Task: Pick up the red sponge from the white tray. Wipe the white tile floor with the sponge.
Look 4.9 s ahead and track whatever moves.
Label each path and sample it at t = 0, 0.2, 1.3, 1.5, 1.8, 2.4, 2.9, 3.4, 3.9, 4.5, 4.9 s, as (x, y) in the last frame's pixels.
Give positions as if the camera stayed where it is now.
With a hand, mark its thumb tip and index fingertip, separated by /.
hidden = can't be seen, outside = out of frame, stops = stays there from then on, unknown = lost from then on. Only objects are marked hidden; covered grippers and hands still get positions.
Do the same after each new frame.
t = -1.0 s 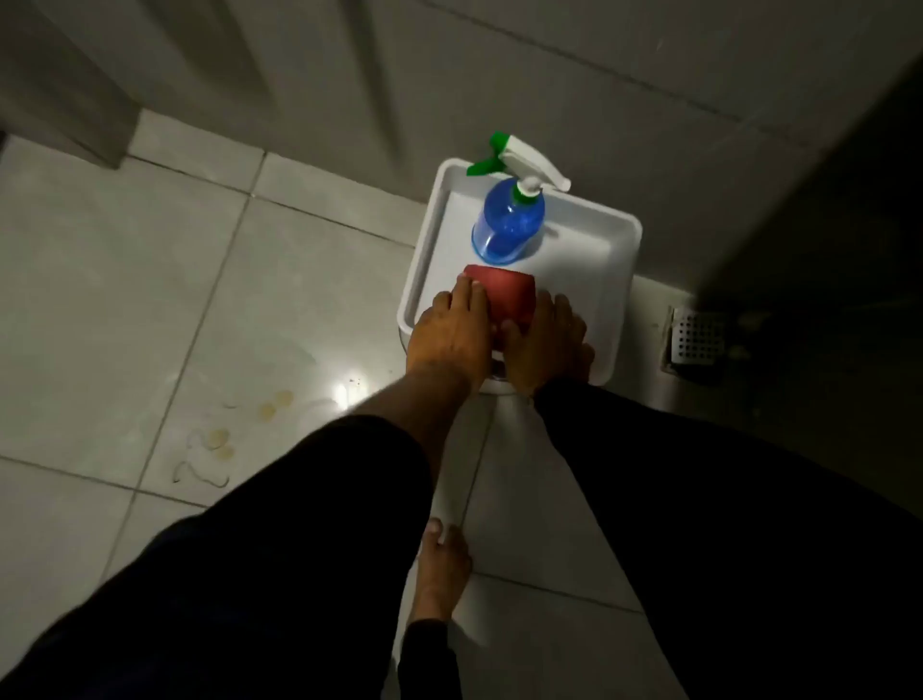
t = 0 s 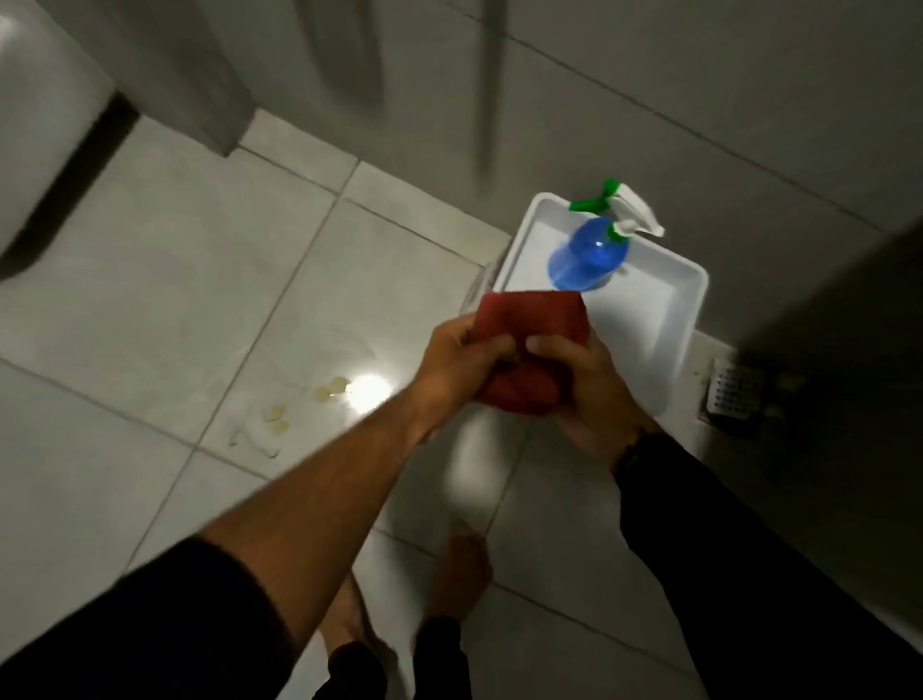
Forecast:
red sponge: (529, 348) (427, 397) (261, 473) (265, 420) (291, 464) (311, 359) (323, 364) (237, 355) (226, 395) (236, 403) (347, 422)
left hand: (508, 354)/(514, 339) (415, 395)/(410, 367) (214, 489)/(182, 472) stops
right hand: (523, 351)/(515, 323) (406, 390)/(398, 367) (261, 496)/(248, 463) (249, 440)/(238, 407) (284, 490)/(271, 457) (301, 380)/(307, 344) (320, 394)/(325, 359) (233, 376)/(226, 341) (220, 431)/(208, 396) (239, 439)/(225, 409) (332, 429)/(332, 402)

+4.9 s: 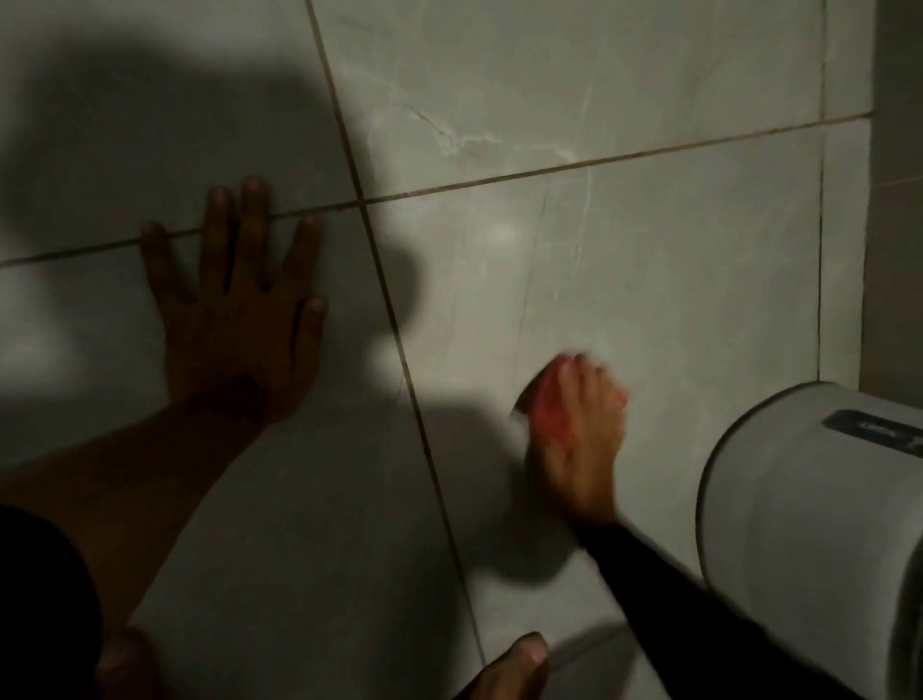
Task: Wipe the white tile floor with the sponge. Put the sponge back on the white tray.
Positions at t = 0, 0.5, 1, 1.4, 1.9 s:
red sponge: (574, 404) (479, 453) outside outside outside
left hand: (308, 298)/(292, 215) (316, 298)/(303, 215) outside outside outside
right hand: (546, 391)/(566, 350) (453, 465)/(450, 411) outside outside outside

